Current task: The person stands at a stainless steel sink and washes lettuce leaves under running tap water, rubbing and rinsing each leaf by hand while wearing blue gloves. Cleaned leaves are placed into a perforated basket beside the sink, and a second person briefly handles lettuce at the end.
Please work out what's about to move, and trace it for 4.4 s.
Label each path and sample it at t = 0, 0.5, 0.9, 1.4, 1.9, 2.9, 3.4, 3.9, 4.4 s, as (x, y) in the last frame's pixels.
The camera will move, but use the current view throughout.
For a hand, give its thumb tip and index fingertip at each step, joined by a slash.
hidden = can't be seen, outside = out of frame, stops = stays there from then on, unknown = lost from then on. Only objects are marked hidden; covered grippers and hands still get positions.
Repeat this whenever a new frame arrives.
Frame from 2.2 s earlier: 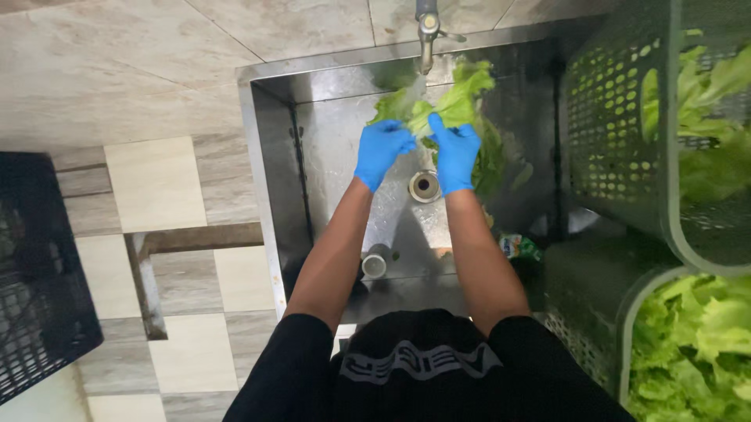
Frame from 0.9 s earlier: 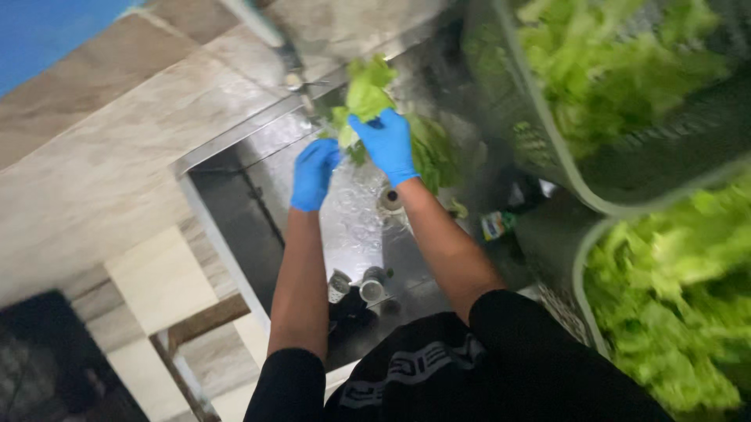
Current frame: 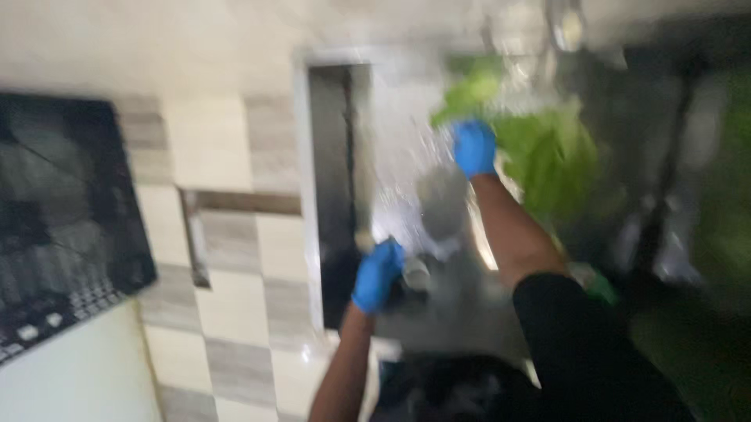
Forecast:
broad green lettuce leaf: (469, 94) (470, 100) (492, 119) (482, 86) (551, 97) (572, 78) (568, 78) (495, 113) (556, 78)
left hand: (385, 241)/(393, 240) (420, 164)/(411, 151) (492, 122)/(480, 111) (463, 100)/(454, 78) (515, 105)/(521, 93) (513, 88)/(500, 80) (491, 90)/(489, 80) (449, 91)/(454, 80) (530, 81)/(542, 64)
right hand: (452, 125)/(451, 115) (483, 89)/(482, 88) (508, 97)/(516, 66) (504, 97)/(499, 64) (590, 67)/(607, 40) (616, 71)/(636, 44) (611, 68)/(627, 38) (525, 81)/(546, 47) (551, 114)/(586, 91)

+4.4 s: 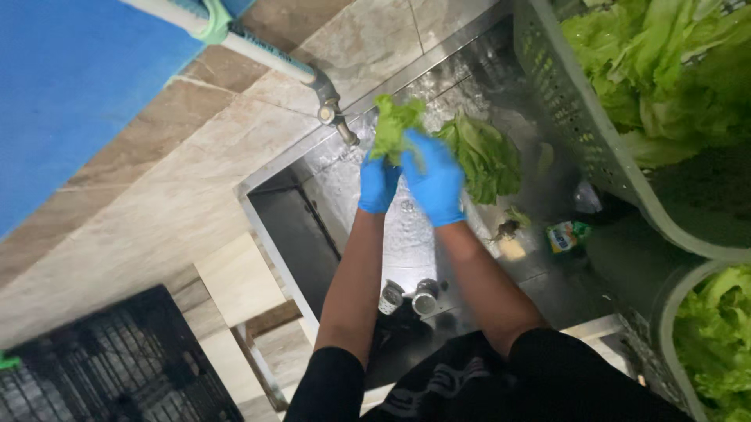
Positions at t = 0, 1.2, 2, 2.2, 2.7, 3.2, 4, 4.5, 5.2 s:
lettuce heart with small leaves: hidden (429, 202) (464, 134) (470, 149) (443, 205) (402, 208) (419, 225) stops
pale oval lettuce leaf: hidden hidden hidden hidden hidden hidden (357, 236) (335, 135) (393, 135)
left hand: (385, 133)/(391, 116) (350, 316)/(357, 309) (417, 284)/(425, 278) (424, 251)/(424, 240) (443, 227)/(427, 195) (398, 237)/(390, 229) (348, 218)/(351, 212) (355, 173)/(356, 155) (376, 124)/(381, 121)
right hand: (401, 150)/(410, 125) outside (471, 136)/(474, 134) (482, 148)/(485, 147) (497, 215)/(493, 209) (435, 239)/(439, 202) (401, 205)/(407, 183) (376, 160)/(370, 145) (416, 163)/(416, 139)

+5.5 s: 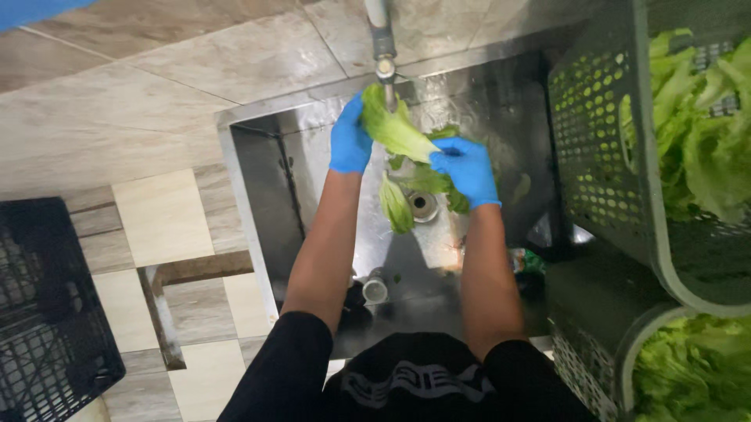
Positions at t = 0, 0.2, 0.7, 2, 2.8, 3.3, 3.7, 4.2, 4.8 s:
pale oval lettuce leaf: (395, 128) (363, 133) (377, 104) hidden hidden hidden hidden hidden hidden
narrow pale lettuce leaf: hidden hidden hidden hidden hidden (440, 217) (399, 133) (429, 141) (400, 118)
left hand: (358, 91)/(370, 78) (297, 134)/(323, 119) (393, 108)/(393, 108) (333, 256)/(340, 277) (366, 232)/(366, 226) (420, 192)/(424, 177) (375, 106)/(378, 100) (417, 110)/(417, 115) (373, 78)/(376, 66)
right hand: (432, 157)/(431, 142) (406, 123)/(403, 113) (412, 129)/(412, 117) unknown

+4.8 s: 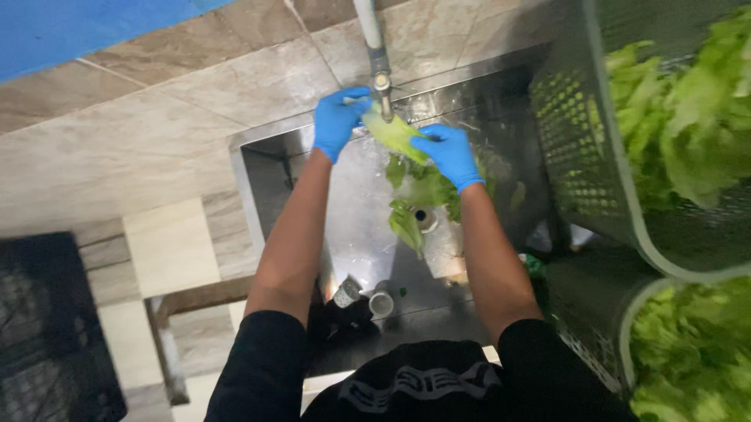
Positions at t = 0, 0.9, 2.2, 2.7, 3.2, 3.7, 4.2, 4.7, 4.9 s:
lettuce heart with small leaves: (405, 224) (405, 224) (405, 224) (398, 223) (376, 227) (361, 227) (371, 237) (338, 219) (299, 216)
long slender lettuce leaf: hidden hidden hidden hidden hidden (436, 180) (436, 154) (460, 144) (443, 140)
left hand: (369, 99)/(371, 89) (397, 121)/(388, 119) (333, 292)/(335, 287) (322, 311)/(323, 305) (390, 266)/(372, 241) (376, 226)/(370, 216) (378, 222)/(376, 211) (358, 211)/(359, 205) (367, 208)/(337, 183)
right hand: (409, 140)/(412, 133) (446, 151)/(441, 132) (627, 203)/(656, 196) (398, 226)/(409, 223) (391, 231)/(396, 226) (429, 198)/(426, 193) (429, 183)/(426, 177) (446, 168)/(442, 158) (439, 150)/(429, 141)

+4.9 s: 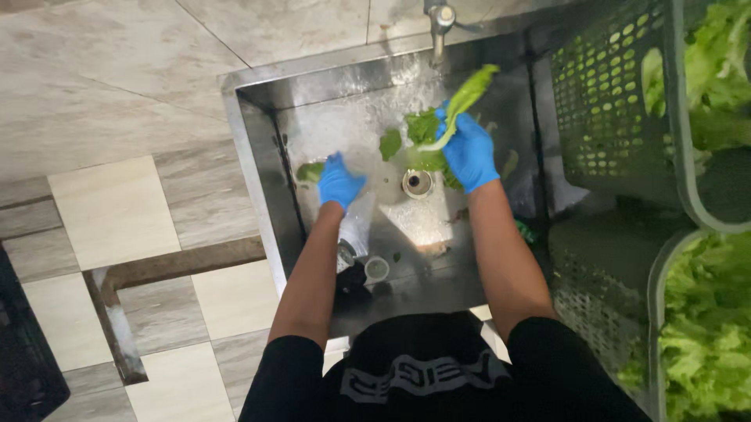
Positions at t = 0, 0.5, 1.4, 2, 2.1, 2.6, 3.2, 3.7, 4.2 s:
lettuce heart with small leaves: (311, 172) (384, 161) stops
long slender lettuce leaf: (465, 100) (410, 80) (403, 68) (441, 101) (446, 97) (374, 44) (448, 101) hidden hidden
left hand: (368, 171)/(337, 143) (416, 83)/(416, 79) (394, 53)/(392, 48) (421, 72)/(422, 82) (427, 70)/(425, 79) (397, 65)/(389, 60) (418, 84)/(428, 83) (302, 228)/(303, 229) (284, 299)/(287, 311)
right hand: (460, 110)/(449, 100) (415, 93)/(408, 94) (422, 85)/(419, 93) (463, 121)/(469, 124) (473, 119)/(480, 123) (401, 74)/(403, 76) (478, 126)/(479, 126) unknown

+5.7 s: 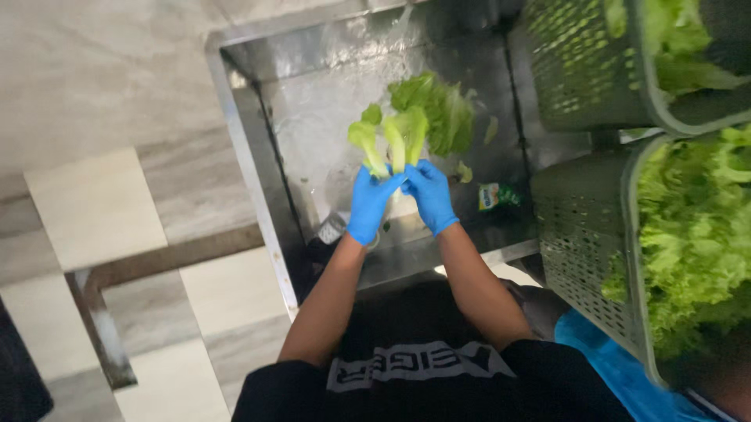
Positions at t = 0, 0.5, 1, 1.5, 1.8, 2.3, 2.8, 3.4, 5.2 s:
lettuce heart with small leaves: (375, 145) (312, 149) (345, 141) stops
small yellow-green lettuce leaf: (413, 132) (425, 97) (378, 37) (368, 39) (358, 30) (384, 40) (382, 38) (378, 33) hidden
left hand: (394, 175)/(386, 163) (321, 159)/(316, 164) (379, 50)/(369, 45) (364, 47)/(364, 44) (357, 40)/(354, 35) (375, 30)/(378, 32) (389, 31)/(384, 31) (367, 14)/(366, 16) (309, 227)/(322, 221)
right hand: (408, 169)/(409, 173) (413, 118)/(406, 117) (383, 51)/(373, 52) (375, 47)/(369, 46) (369, 44)/(368, 39) (405, 49)/(406, 50) (408, 45)/(408, 46) (404, 42)/(404, 45) (372, 128)/(366, 123)

